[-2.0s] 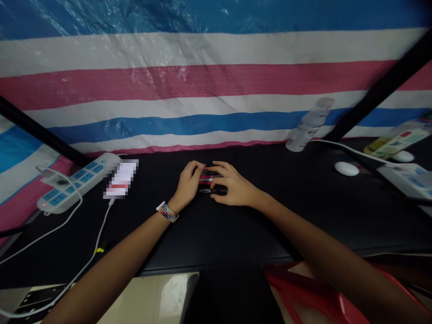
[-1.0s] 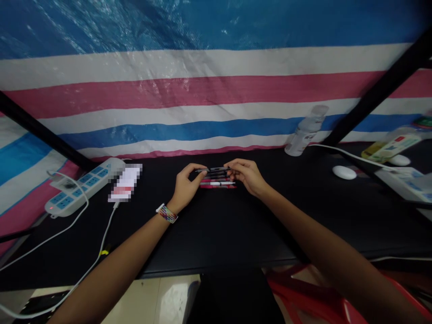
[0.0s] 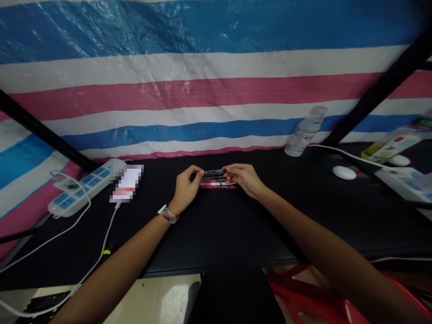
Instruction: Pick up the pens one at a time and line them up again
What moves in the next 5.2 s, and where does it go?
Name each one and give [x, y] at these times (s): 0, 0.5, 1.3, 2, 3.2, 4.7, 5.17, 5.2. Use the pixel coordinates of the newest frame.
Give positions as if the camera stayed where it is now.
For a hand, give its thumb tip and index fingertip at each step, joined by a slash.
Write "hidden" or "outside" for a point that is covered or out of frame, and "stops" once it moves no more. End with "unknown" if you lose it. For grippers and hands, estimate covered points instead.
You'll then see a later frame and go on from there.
black pen: [215, 172] [217, 172] [213, 172] [214, 167] [214, 163] [214, 168] stops
left hand: [203, 170]/[203, 175] [207, 174]/[212, 174] [202, 165]/[203, 174] [203, 166]/[201, 165] [197, 166]/[195, 163] [200, 166]/[202, 164] [203, 171]/[205, 159] [204, 173]/[206, 159]
right hand: [224, 168]/[222, 169] [223, 167]/[222, 167] [224, 165]/[223, 164] [227, 162]/[226, 162] [236, 160]/[234, 158] [229, 165]/[227, 163] stops

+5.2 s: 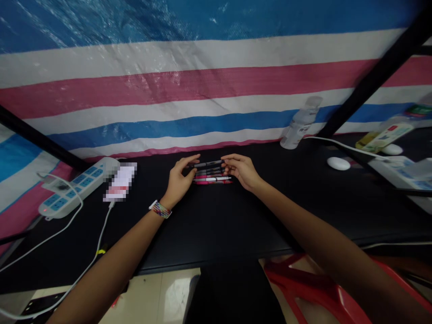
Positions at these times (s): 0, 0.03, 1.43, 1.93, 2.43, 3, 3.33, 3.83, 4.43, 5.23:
left hand: [198, 167]/[199, 155] [199, 169]/[200, 154] [200, 165]/[199, 162] [201, 166]/[199, 163] [201, 166]/[199, 163] [201, 165]/[199, 164] [201, 166]/[199, 164] [200, 165]/[199, 164] [201, 166]/[199, 165] [195, 165]/[198, 161]
right hand: [223, 161]/[222, 159] [223, 160]/[222, 158] [229, 157]/[223, 153] [231, 157]/[227, 154] [232, 158]/[228, 154] [232, 157]/[225, 151] [231, 156]/[224, 151] [229, 158]/[223, 151] [229, 158]/[224, 151] [225, 160]/[219, 159]

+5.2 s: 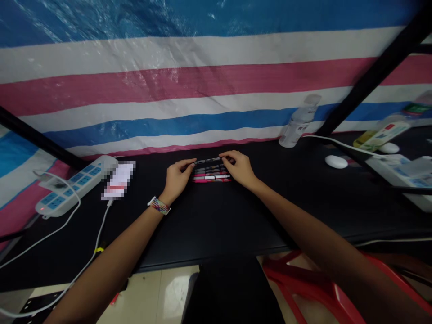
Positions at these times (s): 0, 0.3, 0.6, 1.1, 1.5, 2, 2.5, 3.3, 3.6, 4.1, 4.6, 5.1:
red pen: [211, 181] [211, 181] [211, 181] [211, 181] [211, 181] [211, 181] [206, 184] [207, 174] [211, 168] [208, 162] stops
left hand: [194, 163]/[197, 159] [193, 165]/[197, 161] [192, 167]/[199, 164] [194, 163]/[196, 155] [190, 156]/[191, 147] [192, 161]/[196, 155] [194, 162]/[199, 157] [200, 164]/[205, 165] [204, 168]/[206, 167] [196, 160]/[195, 170] [195, 158]/[199, 168] [197, 160]/[198, 166]
right hand: [223, 158]/[218, 157] [228, 162]/[216, 161] [228, 164]/[217, 165] [224, 163]/[215, 159] [216, 162]/[210, 154] [216, 165]/[210, 159] [209, 181]/[208, 185] [208, 176]/[205, 178] [211, 168]/[212, 168] [217, 161]/[216, 159] [222, 157]/[221, 156] [222, 156]/[222, 156]

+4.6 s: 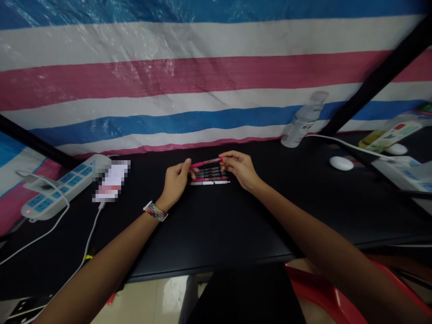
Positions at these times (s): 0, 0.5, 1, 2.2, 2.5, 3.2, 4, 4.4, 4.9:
left hand: [192, 159]/[197, 169] [194, 161]/[195, 167] [194, 162]/[192, 162] [189, 162]/[188, 157] [190, 161]/[189, 157] [191, 160]/[190, 159] [195, 162]/[196, 159] [197, 164]/[197, 156] [198, 166]/[199, 159]
right hand: [221, 158]/[220, 156] [221, 157]/[221, 157] [225, 157]/[224, 156] [235, 153]/[233, 150] [236, 153]/[234, 151] [237, 151]/[236, 151] [223, 158]/[223, 157] stops

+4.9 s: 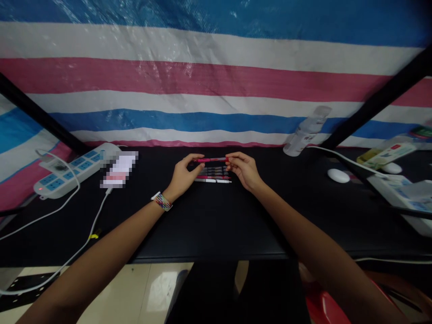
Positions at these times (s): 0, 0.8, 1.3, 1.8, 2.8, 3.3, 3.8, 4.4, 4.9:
right hand: [227, 158]/[227, 157] [226, 159]/[226, 158] [231, 154]/[220, 154] [235, 154]/[225, 150] [234, 151]/[226, 148] stops

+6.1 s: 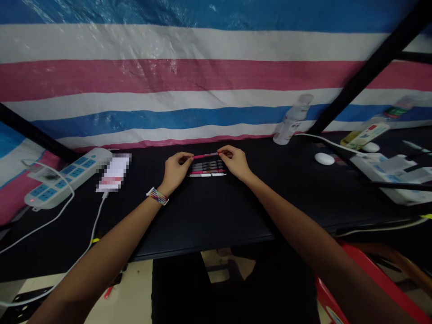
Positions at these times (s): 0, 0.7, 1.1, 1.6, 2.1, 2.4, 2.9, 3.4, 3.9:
black pen: [206, 163] [206, 163] [206, 163] [206, 163] [207, 168] [209, 169] [211, 179] stops
red pen: [206, 156] [205, 160] [205, 162] [205, 162] [207, 165] [208, 165] [211, 175] stops
white pen: [207, 175] [207, 175] [207, 175] [207, 175] [209, 181] [209, 182] [212, 195] [208, 195] [210, 200]
red pen: [207, 172] [207, 172] [207, 172] [207, 172] [208, 177] [209, 179] [212, 191] [207, 192] [207, 192]
black pen: [207, 168] [207, 168] [207, 168] [207, 168] [208, 174] [209, 175] [212, 187] [207, 187] [207, 187]
black pen: [206, 166] [206, 166] [206, 166] [206, 166] [208, 171] [209, 172] [211, 183] [207, 183] [207, 183]
left hand: [193, 157]/[194, 156] [190, 162]/[194, 161] [192, 157]/[194, 154] [191, 153]/[194, 150] [194, 157]/[196, 154] [196, 154]/[203, 153] [200, 171]/[206, 167] [202, 177]/[210, 176] [200, 174]/[207, 171]
right hand: [219, 154]/[217, 153] [216, 160]/[212, 161] [217, 157]/[212, 152] [216, 159]/[209, 151] [217, 158]/[211, 153] [215, 159]/[207, 153] [218, 170]/[210, 167] [214, 186]/[208, 188] [219, 200]/[215, 203]

